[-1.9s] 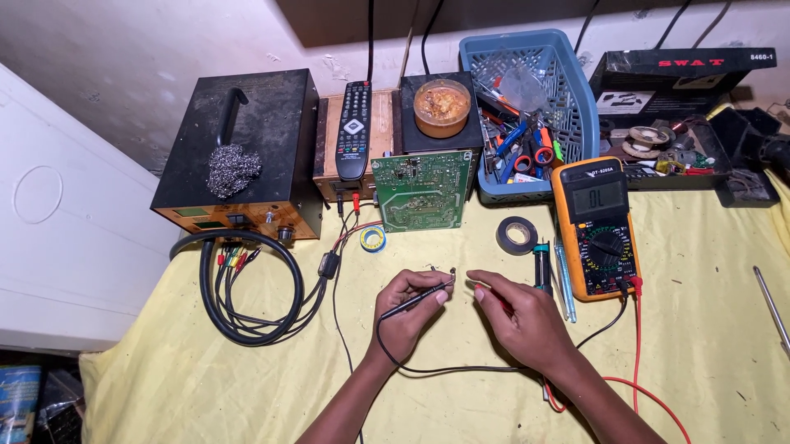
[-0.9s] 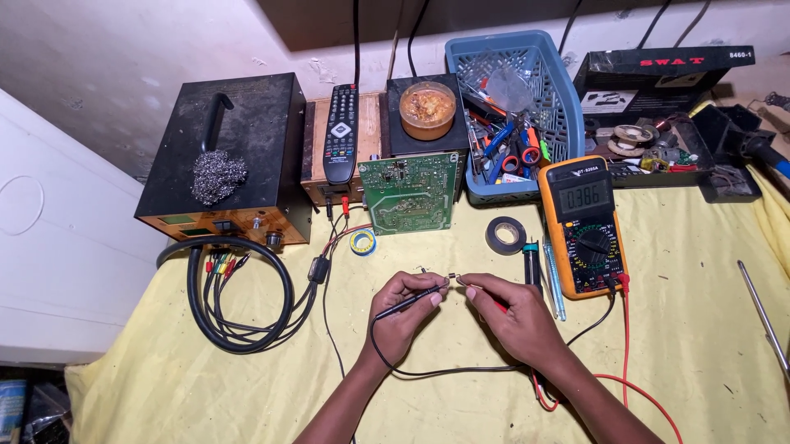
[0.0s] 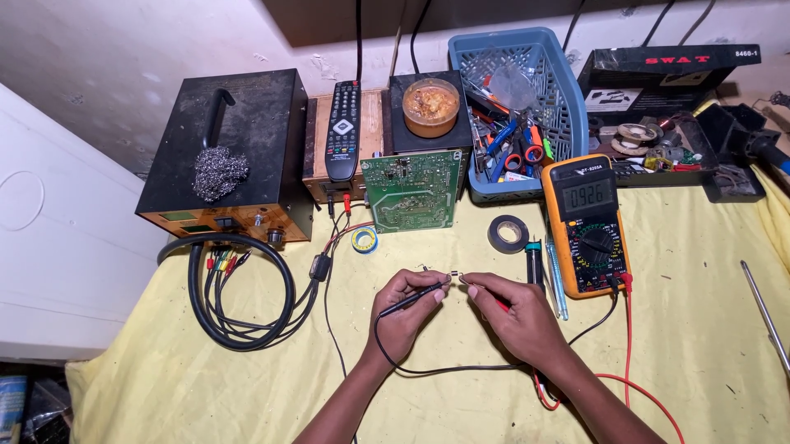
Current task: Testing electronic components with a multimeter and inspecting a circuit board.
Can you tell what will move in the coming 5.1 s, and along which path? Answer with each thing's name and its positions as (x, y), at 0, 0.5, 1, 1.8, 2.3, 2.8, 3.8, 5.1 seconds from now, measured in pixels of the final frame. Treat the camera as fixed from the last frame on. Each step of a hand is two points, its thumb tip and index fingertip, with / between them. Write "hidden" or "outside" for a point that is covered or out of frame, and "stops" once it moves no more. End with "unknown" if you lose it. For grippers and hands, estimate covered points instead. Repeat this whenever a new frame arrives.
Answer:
black multimeter probe: (411, 300) (410, 299) (411, 299) (410, 299) (410, 298) (410, 298) (411, 298) (425, 330)
small black diode with bent leads: (454, 273) (454, 273) (454, 273) (455, 272) (455, 272) (455, 272) (455, 273) (471, 285)
left hand: (441, 293)/(437, 284) (441, 292)/(438, 283) (441, 292)/(439, 283) (441, 292)/(439, 283) (441, 292)/(439, 283) (441, 292)/(439, 283) (442, 292)/(439, 283) (461, 313)/(458, 304)
right hand: (471, 290)/(462, 279) (471, 290)/(461, 280) (471, 291)/(462, 282) (472, 290)/(461, 280) (472, 290)/(462, 281) (471, 290)/(461, 281) (472, 290)/(462, 280) (476, 286)/(473, 296)

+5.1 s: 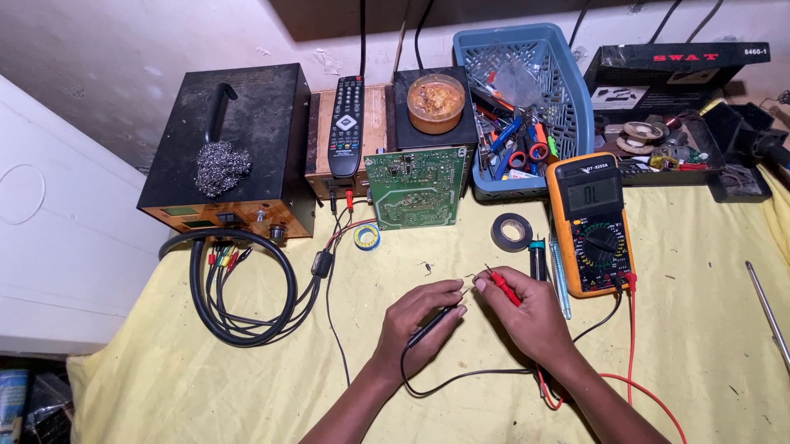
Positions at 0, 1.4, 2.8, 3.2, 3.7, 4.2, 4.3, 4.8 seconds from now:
black multimeter probe: (427, 328) (421, 312) (420, 311) (420, 312) (414, 303) stops
red multimeter probe: (507, 291) (503, 304) (505, 306) (504, 305) (507, 310) (507, 309) (509, 306) (499, 292)
small black diode with bent leads: (474, 282) (459, 269) (458, 272) (458, 271) (452, 272) (465, 290) (464, 286) (457, 270)
left hand: (464, 311)/(461, 302) (448, 295)/(446, 283) (447, 294)/(447, 283) (448, 294)/(447, 282) (444, 292)/(441, 283) (454, 305)/(451, 294) (452, 301)/(450, 288) (449, 297)/(446, 282)
right hand: (479, 284)/(475, 294) (476, 288)/(464, 277) (476, 291)/(464, 280) (476, 291)/(463, 279) (475, 296)/(461, 279) (474, 295)/(459, 280) (475, 291)/(459, 279) (467, 275)/(455, 263)

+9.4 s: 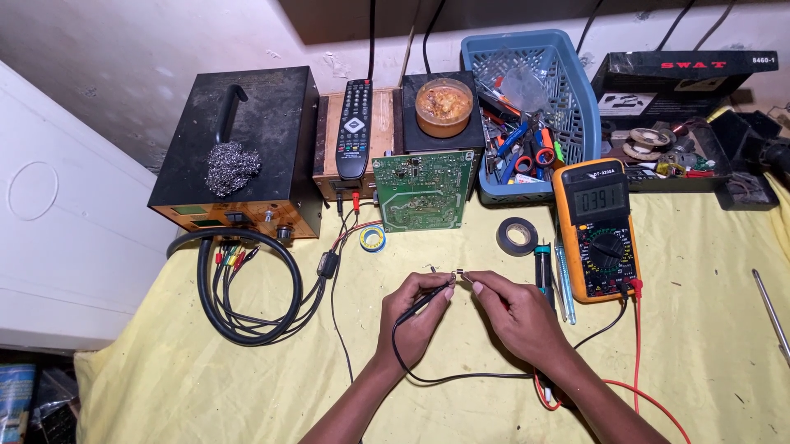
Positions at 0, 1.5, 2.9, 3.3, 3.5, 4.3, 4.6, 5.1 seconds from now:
black multimeter probe: (421, 303) (421, 308) (440, 304) stops
red multimeter probe: (504, 302) (504, 293) (519, 292) (520, 223) (520, 214) (550, 250) stops
small black diode with bent leads: (459, 271) (461, 274) (472, 267) (471, 221) (464, 214) (464, 195) (470, 204) (464, 203)
left hand: (449, 292)/(448, 283) (450, 295)/(449, 285) (437, 265)/(446, 239) (462, 230)/(466, 220) (452, 217)/(451, 206) (459, 200)/(467, 184) (463, 208)/(471, 196) (457, 202)/(484, 175)
right hand: (478, 288)/(465, 280) (470, 293)/(466, 282) (485, 271)/(482, 257) (525, 229)/(485, 191) (530, 242)/(501, 217) (512, 233)/(508, 216) stops

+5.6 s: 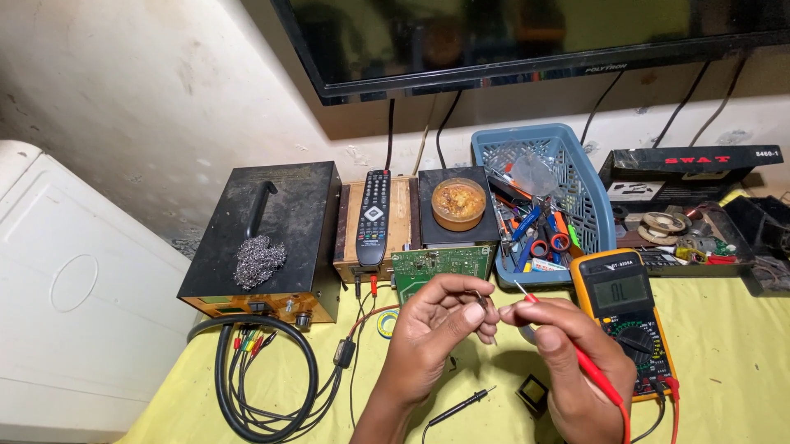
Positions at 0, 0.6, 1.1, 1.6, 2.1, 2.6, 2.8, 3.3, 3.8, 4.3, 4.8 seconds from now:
red multimeter probe: (584, 361) (583, 342) (569, 343) (551, 383) (546, 377) (543, 375) (542, 376) (541, 380) (546, 359) stops
small black diode with bent leads: (483, 302) (510, 309) (494, 306) (484, 298) (487, 297) (486, 297) (485, 298) (484, 299) (487, 298) (489, 308) (492, 308)
left hand: (479, 309)/(488, 290) (498, 315)/(496, 295) (485, 293)/(492, 293) (472, 291)/(475, 294) (475, 294)/(478, 298) (477, 294)/(477, 301) (475, 295)/(475, 301) (474, 296)/(476, 303) (478, 297)/(477, 305) (477, 307)/(482, 308) (481, 302)/(483, 312)
right hand: (536, 330)/(520, 313) (509, 330)/(530, 310) (512, 326)/(522, 299) (513, 343)/(517, 333) (508, 339)/(512, 329) (506, 338)/(510, 327) (504, 339)/(509, 327) (503, 340)/(509, 326) (492, 330)/(505, 316) stops

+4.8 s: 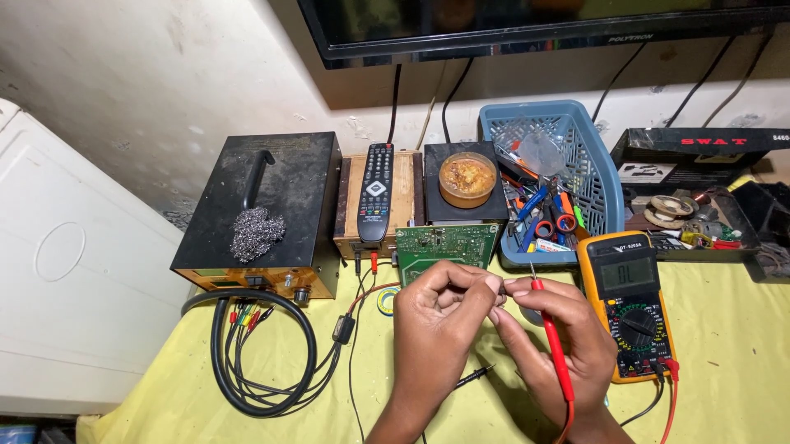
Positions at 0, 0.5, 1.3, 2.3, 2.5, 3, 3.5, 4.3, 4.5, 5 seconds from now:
red multimeter probe: (554, 342) (561, 337) (573, 333) (568, 343) (578, 376) (569, 376) (558, 362) (584, 377) stops
left hand: (491, 283)/(492, 293) (496, 280)/(493, 287) (501, 287)/(494, 279) (488, 273)/(496, 265) (488, 272)/(497, 265) (488, 273)/(504, 269) (489, 276)/(500, 276) (496, 279)/(506, 281) stops
right hand: (495, 315)/(519, 297) (500, 311)/(523, 294) (511, 306)/(535, 290) (524, 325)/(527, 301) (545, 334)/(514, 327) (534, 336)/(505, 334) (511, 336)/(512, 320) (559, 332)/(514, 338) stops

